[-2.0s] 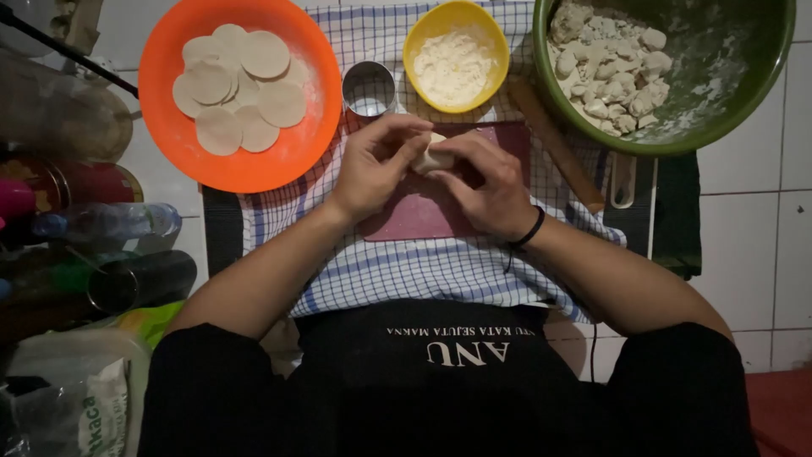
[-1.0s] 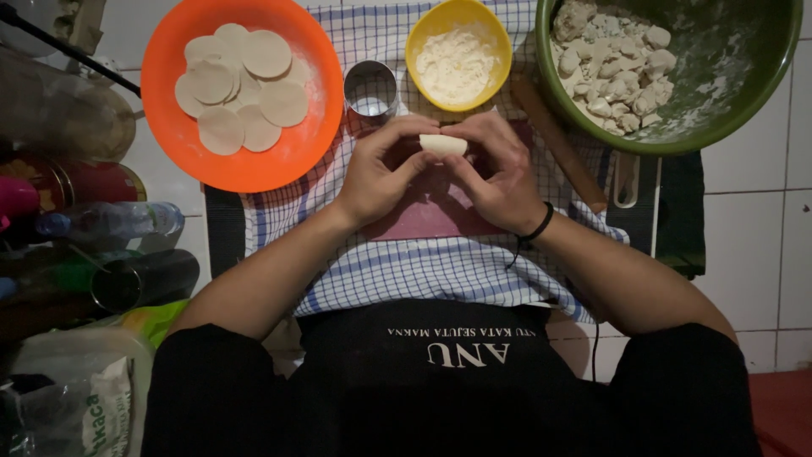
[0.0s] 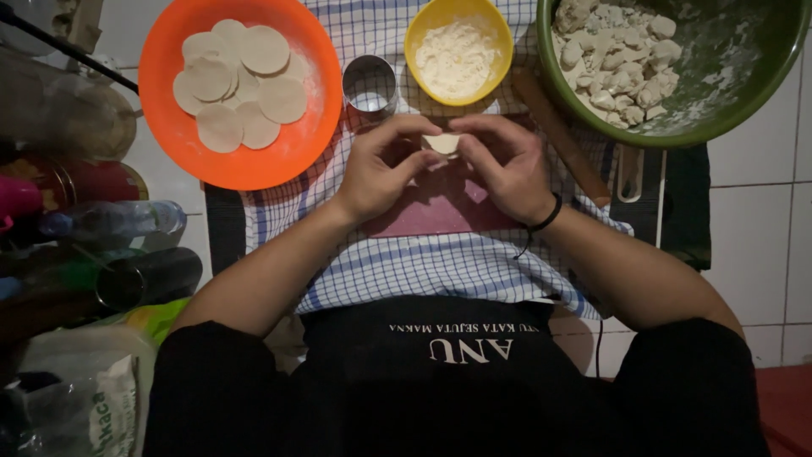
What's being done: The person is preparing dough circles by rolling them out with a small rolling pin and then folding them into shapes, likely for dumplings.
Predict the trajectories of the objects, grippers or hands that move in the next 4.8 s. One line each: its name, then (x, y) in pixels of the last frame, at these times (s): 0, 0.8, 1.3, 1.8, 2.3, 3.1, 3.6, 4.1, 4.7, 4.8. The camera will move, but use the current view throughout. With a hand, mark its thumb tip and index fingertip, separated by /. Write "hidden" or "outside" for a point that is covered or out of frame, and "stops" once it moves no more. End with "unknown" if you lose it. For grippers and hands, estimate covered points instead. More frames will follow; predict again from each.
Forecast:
small piece of white dough: (441, 145) (435, 145) (433, 145) (435, 153) (434, 147) (443, 158) (441, 153) (437, 157) (441, 165) (441, 164)
left hand: (441, 154)/(442, 128) (437, 148)/(437, 129) (438, 150)/(435, 134) (443, 157)/(436, 147) (438, 154)/(433, 140) (446, 156)/(439, 162) (437, 146)/(437, 159) (438, 150)/(440, 142) (440, 154)/(437, 162) (439, 153)/(438, 160)
right hand: (459, 141)/(448, 126) (449, 151)/(443, 135) (439, 158)/(437, 138) (440, 155)/(444, 150) (432, 157)/(429, 142) (437, 162)/(432, 165) (432, 160)/(432, 164) (435, 168)/(447, 183) stops

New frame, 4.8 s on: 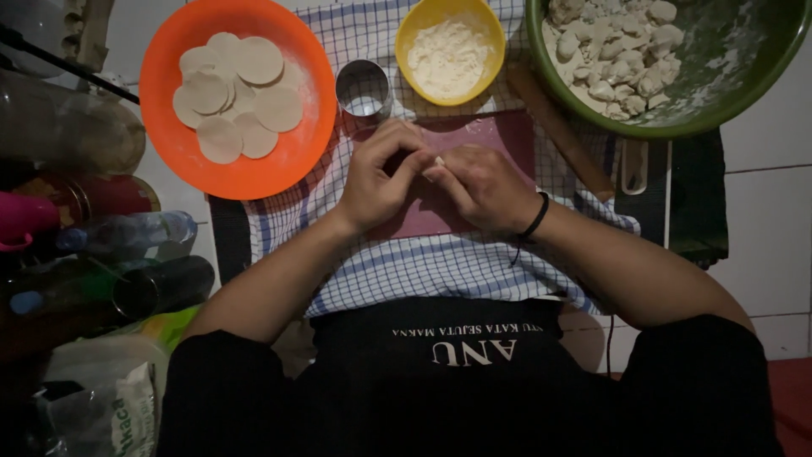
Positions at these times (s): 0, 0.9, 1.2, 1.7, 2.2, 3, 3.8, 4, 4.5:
small piece of white dough: (436, 163) (441, 153) (443, 146) (448, 150) (435, 187) (434, 192) (433, 178) (436, 179) (422, 172)
left hand: (433, 151)/(433, 159) (425, 144)/(437, 141) (431, 148)/(440, 133) (429, 156)/(443, 124) (395, 132)/(438, 122) (405, 130)/(441, 127) (405, 128)/(439, 125) (405, 128)/(440, 130) (400, 123)/(435, 126)
right hand: (432, 170)/(445, 183) (422, 164)/(431, 162) (432, 160)/(433, 147) (439, 158)/(436, 156) (430, 200)/(420, 193) (429, 194)/(414, 197) (436, 178)/(414, 175) (440, 180)/(423, 182) (443, 160)/(412, 155)

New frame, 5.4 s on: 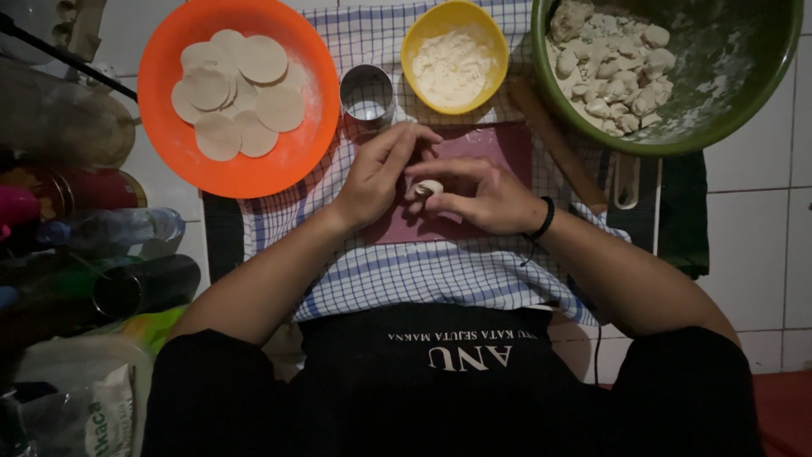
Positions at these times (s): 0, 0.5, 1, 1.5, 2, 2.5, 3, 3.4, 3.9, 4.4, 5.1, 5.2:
right hand: (423, 207)/(406, 174) (425, 194)/(419, 203) (427, 189)/(416, 200) (429, 182)/(415, 187) (420, 204)/(420, 195) (430, 191)/(411, 182) (425, 196)/(408, 194) (422, 214)/(406, 193) (425, 209)/(413, 206) (434, 193)/(409, 187) (420, 221)/(414, 230) (422, 220)/(414, 231)

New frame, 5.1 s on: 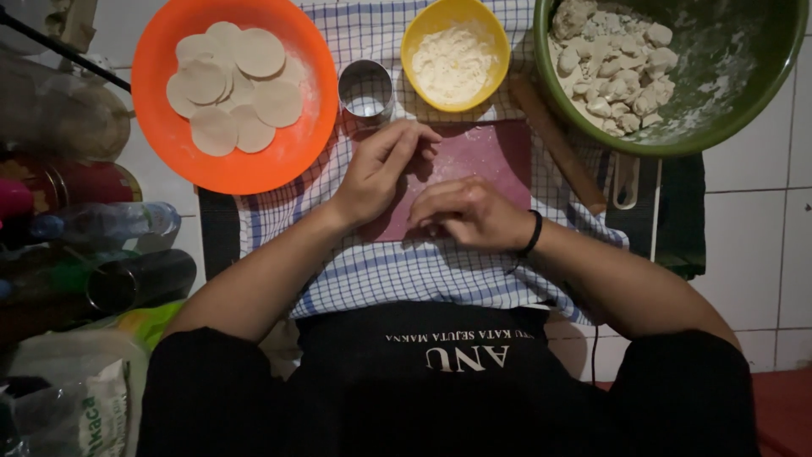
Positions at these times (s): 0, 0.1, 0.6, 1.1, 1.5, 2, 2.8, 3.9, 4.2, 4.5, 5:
right hand: (420, 220)/(413, 228) (422, 218)/(414, 229) (431, 203)/(408, 175) (429, 213)/(411, 185) (426, 212)/(409, 180) (425, 207)/(417, 209) (427, 200)/(414, 184) (427, 200)/(408, 197) (424, 203)/(407, 189) (423, 207)/(408, 184) (422, 205)/(415, 204)

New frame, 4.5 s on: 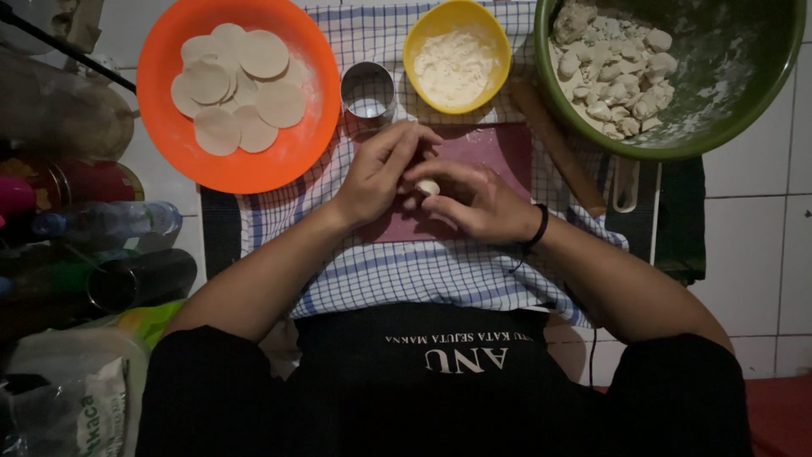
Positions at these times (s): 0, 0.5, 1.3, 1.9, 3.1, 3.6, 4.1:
small piece of white dough: (428, 188) (429, 190) (430, 194) (437, 199) hidden hidden (434, 172)
left hand: (409, 128)/(439, 140) (414, 134)/(442, 143) (415, 131)/(444, 140) (416, 131)/(444, 141) (417, 132)/(443, 141) (420, 135)/(443, 141) (431, 141)/(444, 138)
right hand: (423, 207)/(408, 184) (422, 205)/(415, 205) (421, 202)/(404, 190) (417, 213)/(410, 205) (431, 198)/(421, 206) (421, 201)/(402, 186) (426, 177)/(422, 162)

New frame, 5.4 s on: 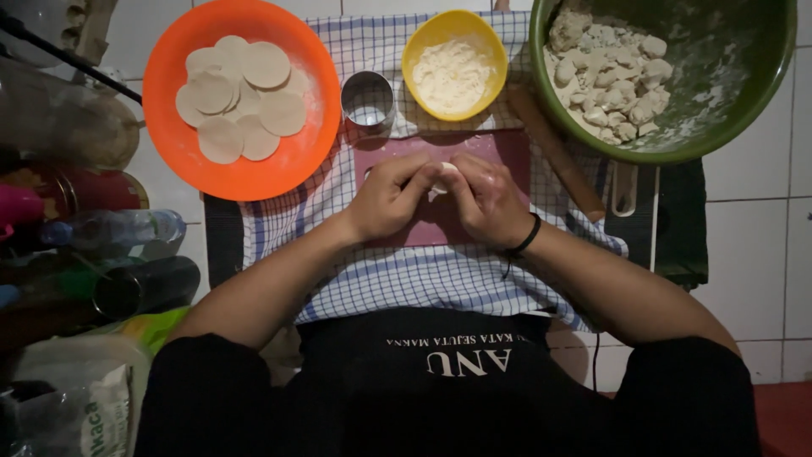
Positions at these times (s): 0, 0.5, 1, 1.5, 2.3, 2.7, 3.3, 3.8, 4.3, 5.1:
small piece of white dough: (443, 178) (430, 160) (438, 175) (439, 177) (440, 161) (436, 169) (433, 161) (438, 162) (436, 165) (436, 158)
left hand: (438, 166)/(428, 195) (414, 149)/(422, 181) (426, 162)/(422, 190) (428, 165)/(426, 193) (441, 165)/(441, 149) (441, 168)/(453, 159) (433, 155)/(438, 147) (435, 158)/(448, 144) (436, 160)/(442, 154) (433, 158)/(436, 149)
right hand: (442, 168)/(452, 193) (430, 191)/(431, 182) (433, 187)/(442, 197) (434, 184)/(449, 200) (435, 173)/(444, 126) (435, 180)/(429, 123) (421, 180)/(431, 134) (429, 176)/(436, 123) (426, 177)/(432, 125) (425, 167)/(431, 140)

